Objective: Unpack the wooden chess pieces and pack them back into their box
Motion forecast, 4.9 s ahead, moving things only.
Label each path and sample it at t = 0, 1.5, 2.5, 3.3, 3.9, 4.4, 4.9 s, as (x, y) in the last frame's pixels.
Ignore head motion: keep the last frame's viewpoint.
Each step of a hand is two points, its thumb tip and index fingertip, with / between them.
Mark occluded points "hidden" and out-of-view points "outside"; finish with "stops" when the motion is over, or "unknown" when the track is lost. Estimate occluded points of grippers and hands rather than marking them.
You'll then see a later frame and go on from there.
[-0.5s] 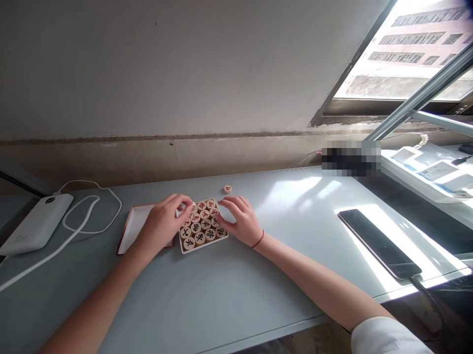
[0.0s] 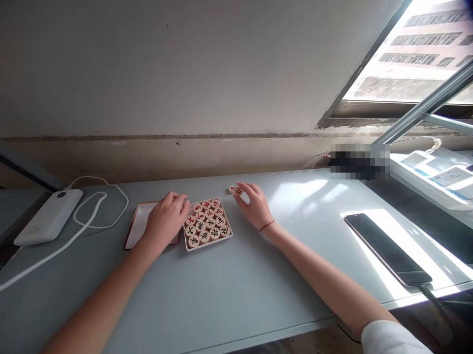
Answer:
round wooden chess piece: hidden hidden hidden hidden (219, 209) (234, 187) (232, 187)
left hand: (187, 203)/(187, 201) (187, 203)/(187, 207) (190, 204)/(190, 208) (196, 207)/(195, 210) (204, 203)/(205, 203) (200, 201)/(204, 198) (206, 206)/(208, 203)
right hand: (235, 195)/(235, 186) (230, 189)/(229, 186) (228, 188)/(227, 185) (218, 196)/(217, 199) (208, 210)/(207, 201) (235, 188)/(235, 187) (210, 207)/(209, 204)

